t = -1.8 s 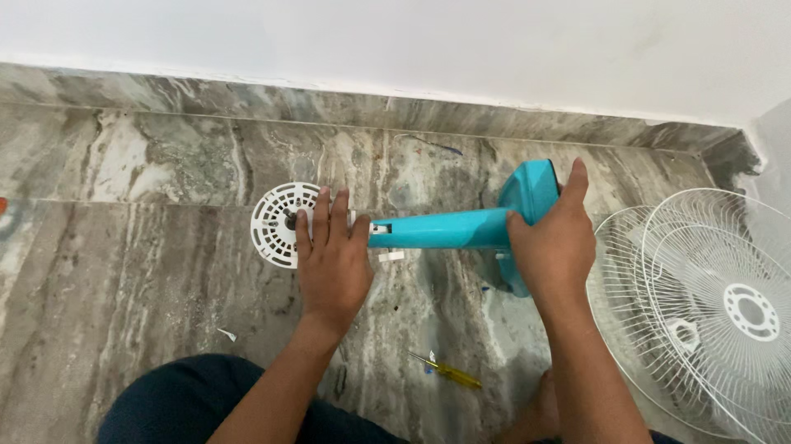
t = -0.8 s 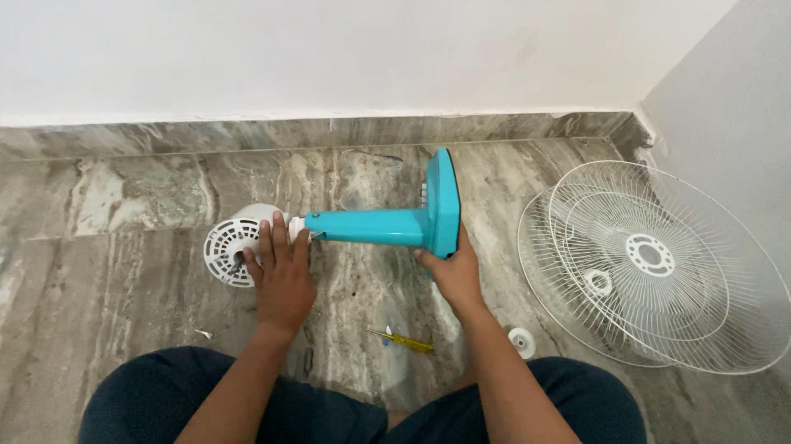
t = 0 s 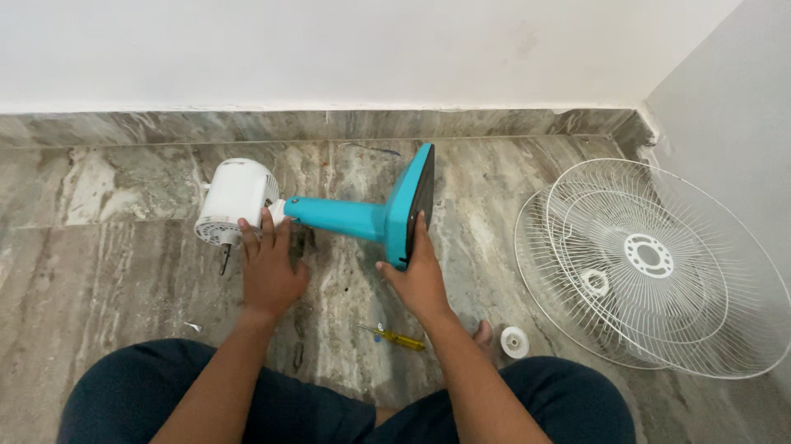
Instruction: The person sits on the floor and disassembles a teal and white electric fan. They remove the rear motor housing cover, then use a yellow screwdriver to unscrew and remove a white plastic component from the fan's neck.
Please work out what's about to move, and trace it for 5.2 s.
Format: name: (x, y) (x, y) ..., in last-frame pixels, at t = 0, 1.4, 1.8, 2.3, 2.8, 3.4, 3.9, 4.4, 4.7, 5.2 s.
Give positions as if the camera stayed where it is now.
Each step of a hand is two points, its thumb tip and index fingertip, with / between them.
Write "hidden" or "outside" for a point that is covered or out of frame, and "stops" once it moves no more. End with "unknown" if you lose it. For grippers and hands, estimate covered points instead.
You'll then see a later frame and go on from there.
teal and white fan body: (339, 217) (285, 213) (285, 213) (267, 209) (273, 202) (300, 197) (339, 205) (346, 206) (354, 208) (367, 202)
left hand: (299, 264)/(284, 216) (357, 244)/(345, 208) (355, 249)/(332, 212) (321, 266)/(288, 220) (316, 284)/(282, 229) (340, 275)/(314, 219) (402, 263)/(383, 222) (376, 253)/(367, 225) (316, 219)/(311, 194) (272, 209)/(260, 165)
right hand: (378, 264)/(428, 208) (358, 285)/(366, 223) (361, 286)/(369, 224) (370, 258)/(395, 228) (387, 233)/(378, 222) (400, 228)/(400, 223) (429, 214)/(410, 219) (408, 215)/(438, 180) (415, 211)/(443, 175) (439, 204)/(464, 164)

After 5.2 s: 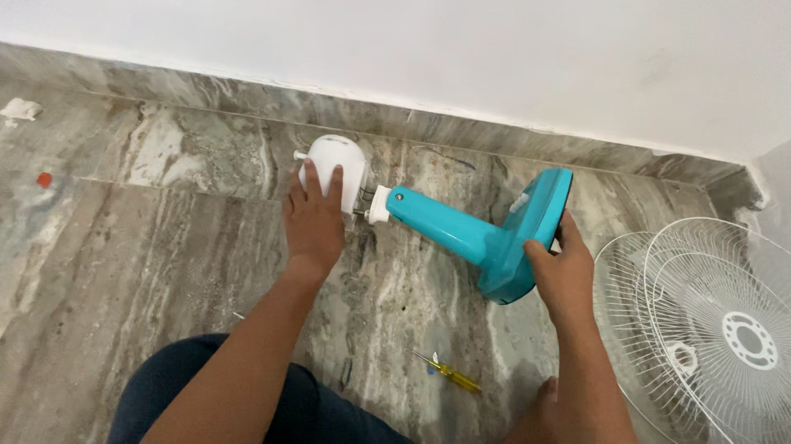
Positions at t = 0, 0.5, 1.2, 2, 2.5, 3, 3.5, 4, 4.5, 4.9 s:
teal and white fan body: (445, 226) (437, 235) (456, 255) (459, 251) (463, 255) (478, 257) (475, 263) (474, 244) (466, 247) (461, 257)
white plastic wing knob: hidden hidden hidden hidden hidden (419, 278) (416, 282) (419, 258) (420, 269) (422, 274)
left hand: (338, 214)/(337, 165) (341, 246)/(333, 191) (362, 278)/(374, 227) (370, 262)/(379, 236) (380, 264)/(382, 247) (369, 281)/(388, 256) (381, 254)/(396, 245) (391, 236)/(400, 225) (375, 229)/(391, 224) (397, 254)/(406, 239)
right hand: (529, 245)/(563, 204) (507, 261)/(556, 205) (425, 283)/(412, 237) (426, 254)/(412, 226) (425, 260)/(412, 232) (435, 276)/(419, 244) (432, 273)/(423, 246) (430, 247)/(425, 223) (428, 255)/(420, 238) (426, 254)/(420, 241)

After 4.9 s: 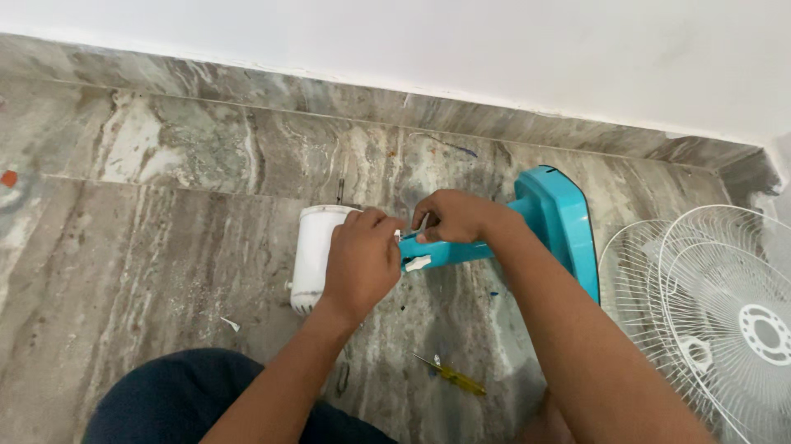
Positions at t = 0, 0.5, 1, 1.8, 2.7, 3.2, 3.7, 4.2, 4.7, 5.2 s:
teal and white fan body: (457, 244) (460, 225) (467, 238) (461, 243) stops
white plastic wing knob: (418, 263) (415, 246) (421, 242) (418, 248) (418, 254) (415, 255) (420, 249) (419, 251) (416, 254) (422, 250)
left hand: (391, 243)/(400, 227) (391, 291)/(394, 251) (388, 308)/(390, 261) (422, 302)/(415, 276) (403, 261)/(422, 263) stops
right hand: (421, 242)/(414, 228) (452, 252)/(431, 218) (453, 267)/(438, 223) (440, 263)/(438, 231) (425, 252)/(423, 251) (418, 258)/(424, 251) (417, 265)/(419, 232) (423, 265)/(410, 241) (421, 252)/(411, 243) (410, 260)/(421, 248)

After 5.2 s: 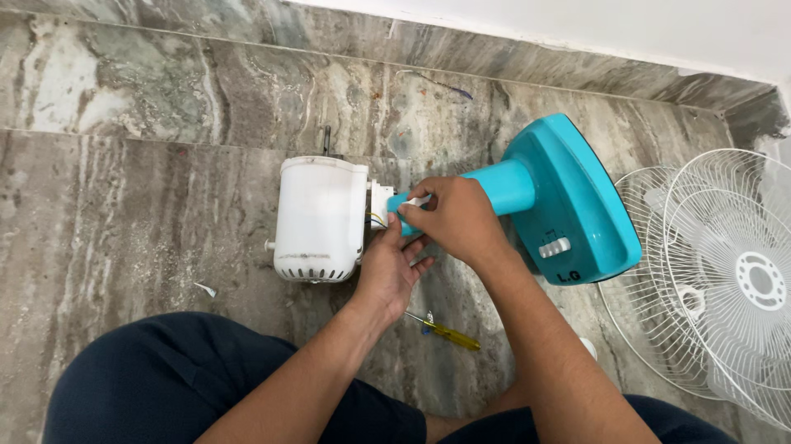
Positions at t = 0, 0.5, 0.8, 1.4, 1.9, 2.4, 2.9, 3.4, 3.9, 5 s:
right hand: (404, 212)/(415, 198) (407, 219)/(408, 183) (417, 216)/(411, 178) (428, 192)/(427, 184) (411, 218)/(414, 187) (425, 212)/(408, 199) (408, 196)/(420, 191) (401, 217)/(412, 202) (421, 219)/(417, 191) (414, 222)/(417, 193)

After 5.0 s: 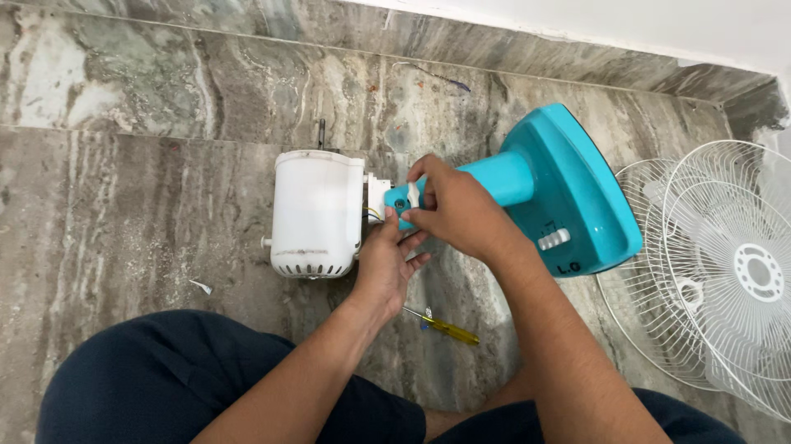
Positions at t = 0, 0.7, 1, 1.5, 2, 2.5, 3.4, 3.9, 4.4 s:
right hand: (411, 217)/(414, 187) (419, 213)/(413, 186) (414, 215)/(403, 192) (411, 213)/(409, 184) (424, 195)/(412, 185) (400, 206)/(416, 191) (422, 204)/(415, 189) (410, 202)/(412, 194) (430, 201)/(410, 192)

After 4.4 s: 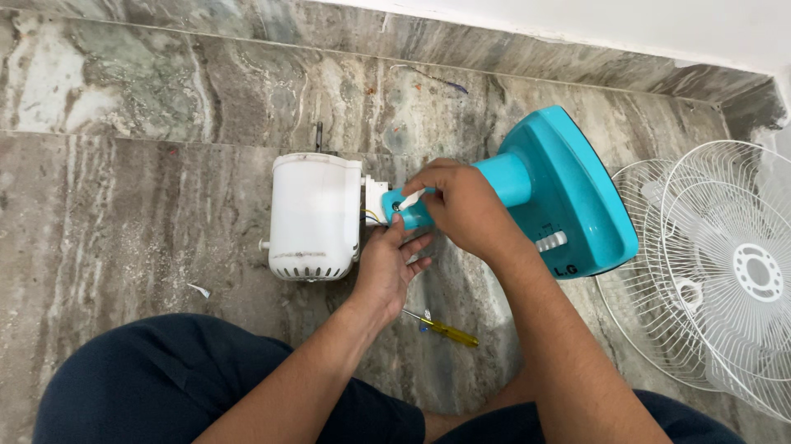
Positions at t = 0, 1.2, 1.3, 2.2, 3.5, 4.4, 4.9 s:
right hand: (429, 202)/(409, 193) (412, 207)/(409, 192) (407, 205)/(403, 196) (416, 210)/(400, 187) (405, 199)/(417, 175) (400, 201)/(421, 186) (426, 189)/(416, 169)

